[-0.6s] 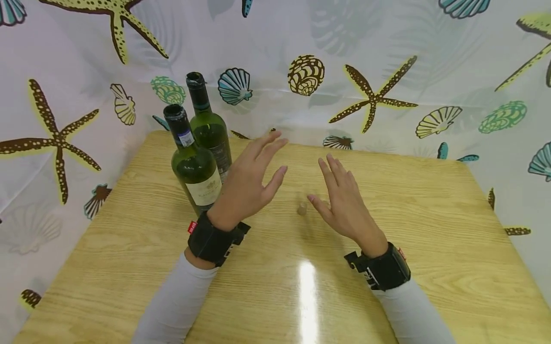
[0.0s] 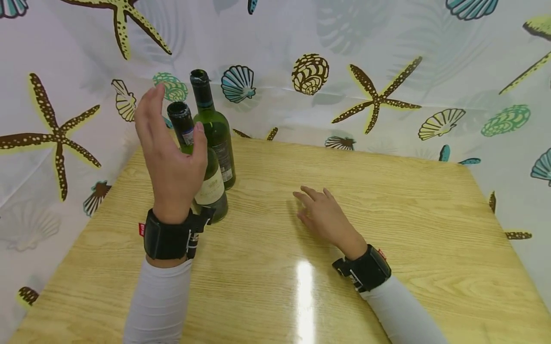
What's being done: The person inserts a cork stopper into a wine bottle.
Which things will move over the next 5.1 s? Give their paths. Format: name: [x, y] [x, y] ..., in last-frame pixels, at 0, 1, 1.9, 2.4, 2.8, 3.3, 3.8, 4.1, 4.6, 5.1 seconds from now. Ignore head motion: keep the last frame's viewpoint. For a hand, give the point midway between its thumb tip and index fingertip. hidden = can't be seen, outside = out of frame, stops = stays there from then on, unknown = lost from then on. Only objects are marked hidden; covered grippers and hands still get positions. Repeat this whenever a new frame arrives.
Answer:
green wine bottle with cream label: [208, 174] [231, 175] [276, 179] [308, 186] [317, 190] stops
light tan cork stopper: hidden hidden [307, 202] [340, 176] [349, 124] [340, 128] stops
left hand: [188, 107] [232, 132] [287, 156] [316, 177] [323, 185] [323, 186] [324, 186] [325, 185] [307, 194] [310, 202]
right hand: [296, 203] [303, 214] [306, 203] [334, 175] [349, 128] [338, 130] [335, 134] [337, 130] [336, 130] [332, 136]

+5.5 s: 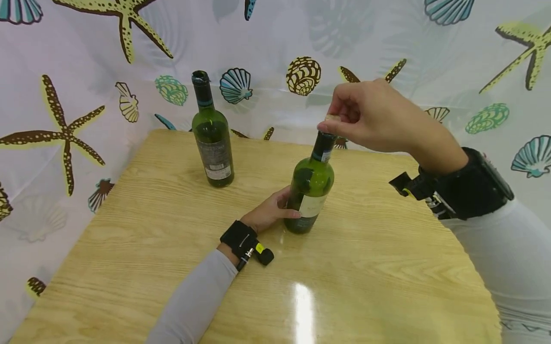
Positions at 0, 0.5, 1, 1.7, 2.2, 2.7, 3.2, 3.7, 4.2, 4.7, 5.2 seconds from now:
green wine bottle with cream label: [311, 185] [314, 185] [317, 185] [319, 185] [320, 186] [313, 179] [315, 177] [313, 163] [315, 138] [317, 126] [314, 124]
light tan cork stopper: [331, 120] [336, 120] [340, 120] [342, 122] [342, 121] [331, 119] [330, 118] [323, 104] [323, 80] [325, 68] [326, 69]
left hand: [307, 195] [309, 198] [313, 196] [315, 195] [316, 196] [311, 188] [311, 172] [308, 159] [310, 136] [311, 124] [287, 125]
right hand: [327, 129] [328, 129] [335, 129] [336, 130] [336, 129] [330, 148] [316, 169] [313, 155] [315, 132] [315, 120] [310, 119]

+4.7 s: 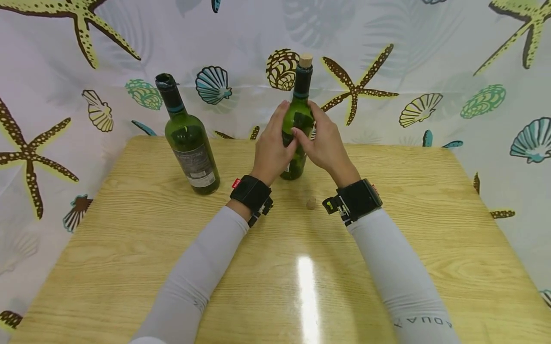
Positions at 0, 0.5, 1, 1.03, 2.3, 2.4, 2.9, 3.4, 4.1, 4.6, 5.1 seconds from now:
green wine bottle with dark label: [189, 140] [189, 140] [189, 140] [189, 140] [254, 163] [260, 165] [276, 180] [279, 185] [285, 189] [295, 197] [298, 202]
brownish cork stopper: [312, 202] [312, 202] [312, 202] [312, 202] [312, 202] [312, 202] [312, 202] [312, 202] [318, 164] [326, 111] [314, 137]
left hand: [295, 122] [267, 126] [163, 118] [166, 120] [253, 149] [259, 152] [278, 166] [282, 171] [286, 176] [295, 184] [298, 188]
right hand: [298, 118] [290, 118] [213, 124] [209, 125] [257, 155] [263, 158] [280, 175] [290, 188] [309, 195] [319, 119] [313, 143]

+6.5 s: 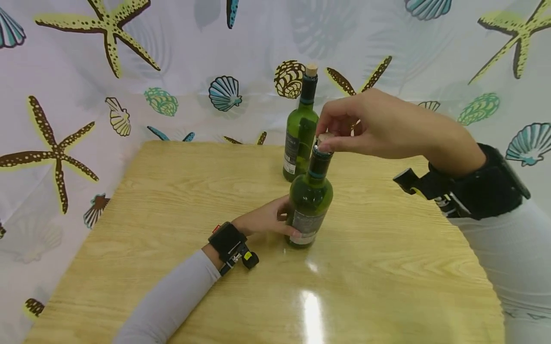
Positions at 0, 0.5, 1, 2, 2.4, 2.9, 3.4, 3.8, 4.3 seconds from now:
green wine bottle with dark label: [309, 200] [308, 201] [308, 200] [311, 199] [310, 198] [313, 198] [334, 185] [349, 168] [363, 146]
brownish cork stopper: [325, 140] [324, 140] [321, 141] [329, 140] [328, 140] [330, 139] [356, 126] [373, 107] [391, 87]
left hand: [306, 215] [306, 213] [306, 210] [307, 206] [304, 189] [313, 190] [332, 178] [347, 160] [361, 141]
right hand: [321, 147] [320, 149] [319, 148] [325, 153] [318, 177] [314, 185] [336, 174] [352, 155] [367, 134]

